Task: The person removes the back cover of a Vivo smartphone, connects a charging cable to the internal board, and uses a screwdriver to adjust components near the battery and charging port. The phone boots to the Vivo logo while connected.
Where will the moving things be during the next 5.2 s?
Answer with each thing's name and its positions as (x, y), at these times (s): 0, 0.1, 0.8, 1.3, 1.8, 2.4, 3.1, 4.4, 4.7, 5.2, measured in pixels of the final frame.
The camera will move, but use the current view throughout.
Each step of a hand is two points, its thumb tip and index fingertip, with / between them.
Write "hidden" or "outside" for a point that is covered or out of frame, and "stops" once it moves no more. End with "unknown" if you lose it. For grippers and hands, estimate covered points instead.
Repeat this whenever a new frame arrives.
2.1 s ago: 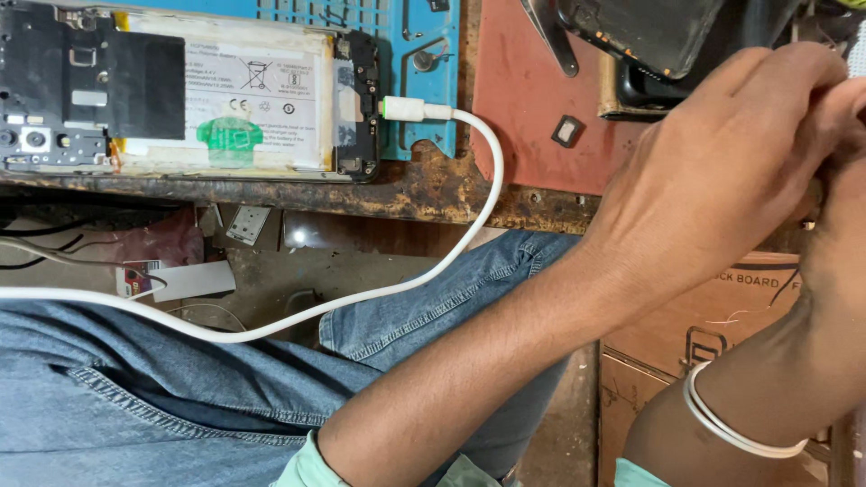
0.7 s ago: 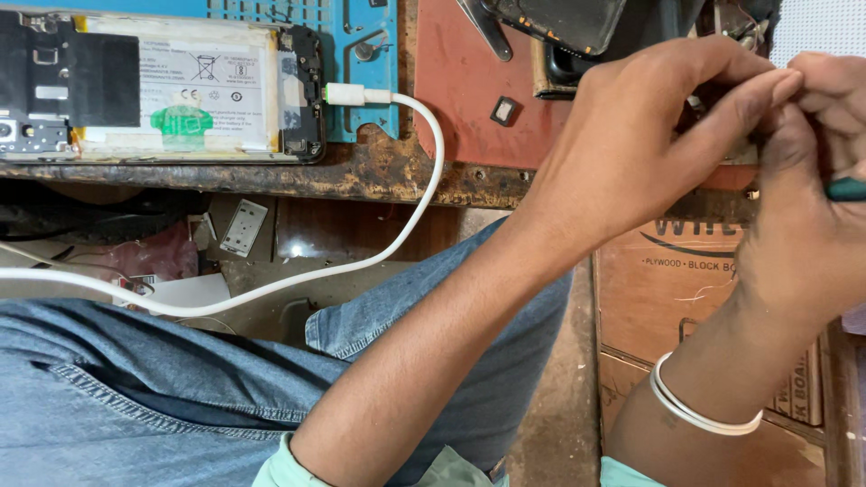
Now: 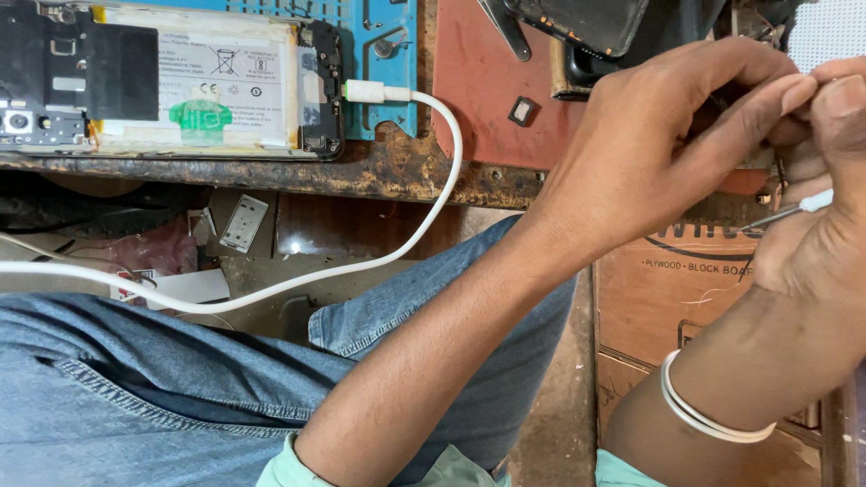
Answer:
teal and white precision screwdriver: (819, 202) (838, 197) (854, 167) outside (790, 176) (592, 87) outside (288, 92) (216, 79) outside
left hand: (804, 85)/(782, 88) (797, 81)/(785, 76) (774, 101)/(775, 89) (681, 152)/(699, 139) (599, 206)/(588, 165) (380, 176)/(373, 94) (145, 191)/(90, 129) outside/(104, 33) outside/(81, 16) (198, 144)/(159, 87)
right hand: (776, 120)/(787, 119) (776, 115)/(792, 114) (803, 108)/(804, 133) (815, 195)/(803, 215) (730, 221)/(713, 233) (518, 110)/(526, 135) outside/(355, 7) (181, 61)/outside (108, 23)/outside outside

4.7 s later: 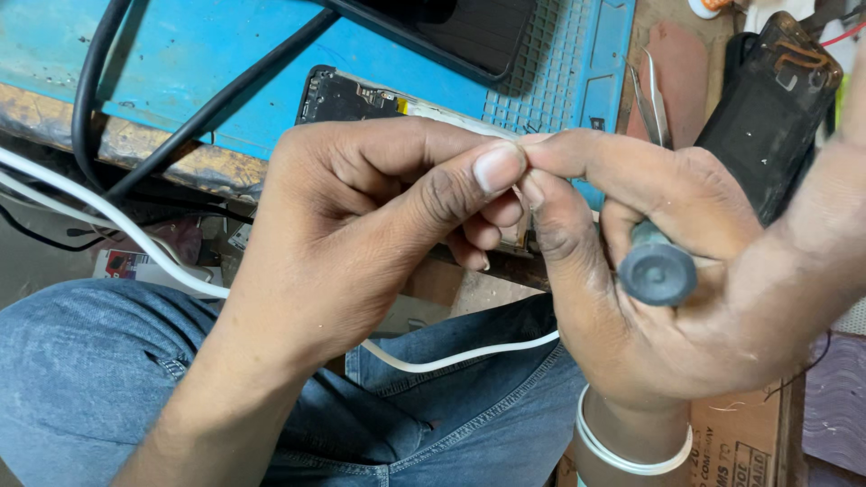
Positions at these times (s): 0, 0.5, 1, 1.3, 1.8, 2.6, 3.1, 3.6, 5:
teal and white precision screwdriver: (654, 260) (856, 165) (752, 210) (719, 196) (715, 189) (705, 159) (712, 145) (724, 136) (736, 125)
strip of translucent tape: (540, 203) (540, 203) (540, 203) hidden hidden hidden hidden hidden (526, 170)
left hand: (499, 155)/(535, 161) (531, 257)/(527, 208) (533, 252)/(509, 220) (514, 248)/(491, 244) (514, 252)/(492, 244) (528, 285)/(504, 284) (526, 226)/(508, 206) (562, 252)/(538, 254) (494, 183)/(486, 174)
right hand: (544, 167)/(598, 132) (793, 162)/(800, 146) (745, 223)/(742, 200) (714, 212)/(715, 186) (678, 197)/(704, 176) (712, 180)/(661, 173) (707, 180)/(669, 168) (713, 174)/(681, 161) (711, 163)/(708, 142)

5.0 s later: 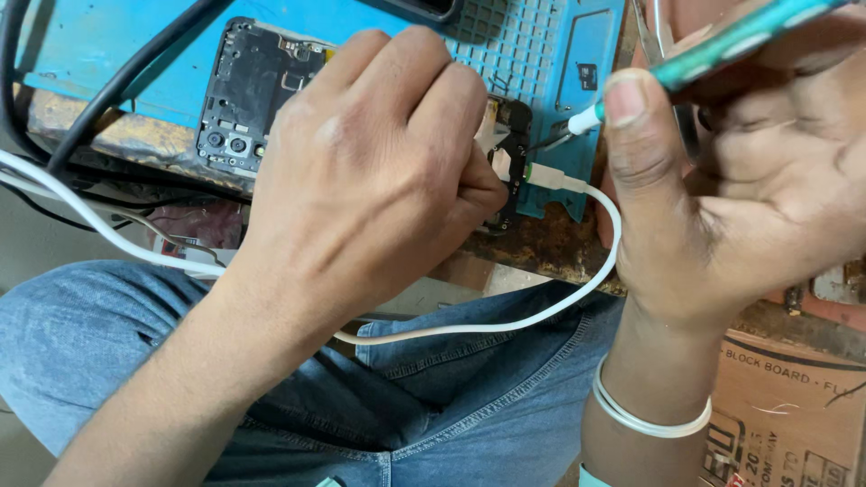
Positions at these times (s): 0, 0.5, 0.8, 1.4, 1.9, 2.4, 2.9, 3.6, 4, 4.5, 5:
teal and white precision screwdriver: (704, 57) (699, 71) (684, 88) (646, 85) (669, 87) (674, 85) (684, 83) (686, 76) (682, 82) (667, 77) (661, 85)
left hand: (448, 151)/(429, 138) (434, 155)/(422, 121) (419, 152)/(455, 69) (413, 152)/(433, 88) (388, 118)/(410, 90) (376, 121)/(407, 116) (390, 141)/(393, 112) (404, 134)/(430, 109) (387, 172)/(390, 156) (403, 207)/(388, 164) (406, 236)/(383, 145)
right hand: (678, 102)/(679, 82) (655, 100)/(664, 81) (656, 97)/(650, 89) (611, 107)/(641, 81) (592, 151)/(660, 89) (610, 113)/(654, 85) (633, 111)/(665, 84) (631, 101)/(663, 76) (625, 96)/(661, 73) (617, 102)/(653, 76) (614, 103)/(638, 79)

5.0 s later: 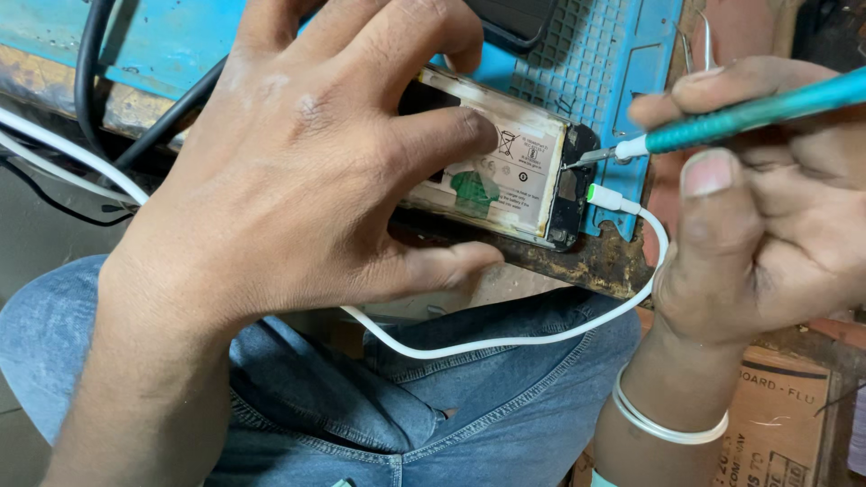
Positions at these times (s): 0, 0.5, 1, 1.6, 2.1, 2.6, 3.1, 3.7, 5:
teal and white precision screwdriver: (737, 119) (728, 122) (735, 122) (749, 167) (746, 182) (742, 178) (737, 168) (734, 156) (731, 174)
left hand: (468, 243)/(453, 150) (467, 242)/(461, 147) (471, 243)/(462, 144) (472, 242)/(464, 143) (470, 245)/(464, 144) (468, 245)/(462, 143) (467, 241)/(465, 143) (466, 238)/(462, 141) (501, 278)/(550, 197)
right hand: (692, 131)/(709, 110) (684, 129)/(696, 109) (726, 139)/(692, 127) (740, 169)/(716, 164) (725, 178)/(716, 162) (728, 177)/(714, 160) (741, 181)/(729, 151) (706, 163)/(689, 144) (727, 180)/(713, 155)

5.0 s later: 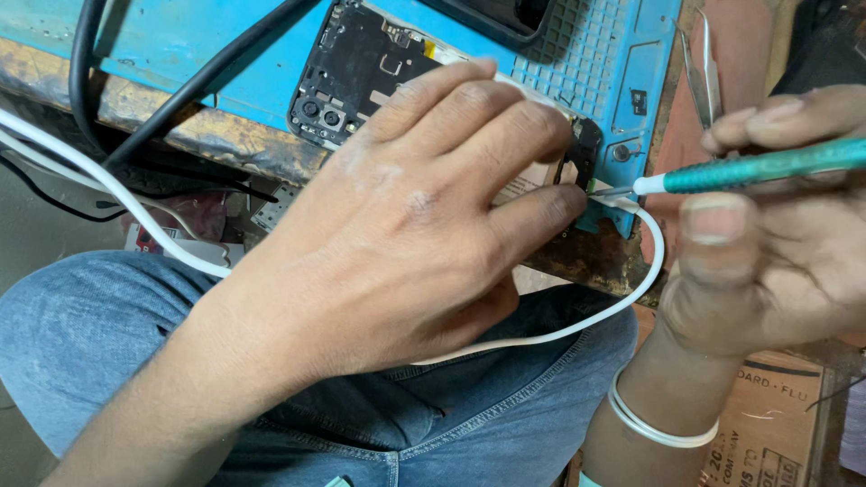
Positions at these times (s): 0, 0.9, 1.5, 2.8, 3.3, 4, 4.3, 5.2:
teal and white precision screwdriver: (747, 169) (747, 170) (739, 164) (734, 202) (742, 199) (750, 186) (741, 195) (776, 178)
left hand: (506, 276)/(558, 192) (542, 260)/(517, 191) (552, 251)/(524, 188) (508, 253)/(536, 228) (508, 243)/(543, 217) (518, 231)/(539, 208) (526, 236)/(540, 212) (549, 236)/(549, 209)
right hand: (744, 176)/(728, 150) (687, 161)/(682, 161) (699, 183)/(689, 172) (709, 198)/(707, 177) (712, 203)/(712, 178) (706, 197)/(709, 172) (711, 191)/(712, 169) (712, 177)/(810, 152)

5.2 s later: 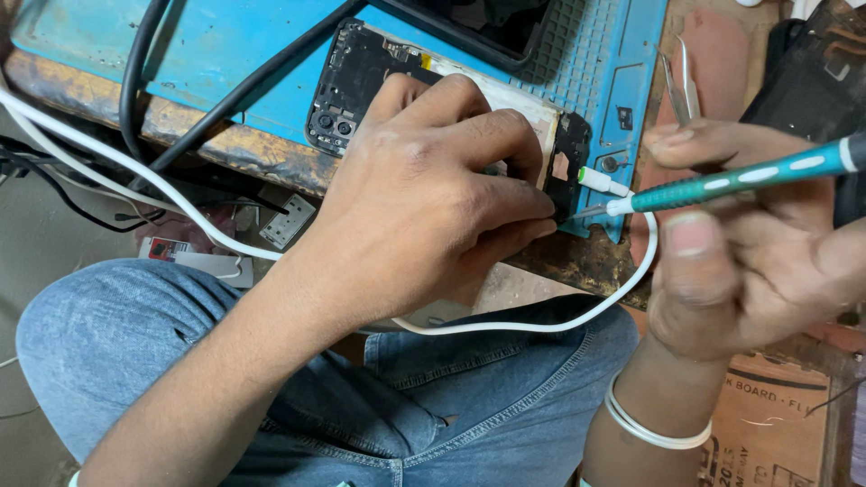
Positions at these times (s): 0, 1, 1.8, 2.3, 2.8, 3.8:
teal and white precision screwdriver: (731, 181) (757, 192) (776, 175) (775, 193) (791, 187) (738, 191)
opened smartphone with exposed battery: (447, 126) (446, 118) (471, 117) stops
left hand: (535, 238)/(534, 213) (570, 240)/(569, 211) (578, 243)/(579, 216) (566, 245)/(571, 216) (571, 230)/(573, 204) (536, 221)/(538, 191)
right hand: (676, 181)/(758, 157) (689, 187)/(791, 156) (708, 198)/outside (728, 199)/(748, 161) (756, 191)/(766, 154) (643, 208)/outside

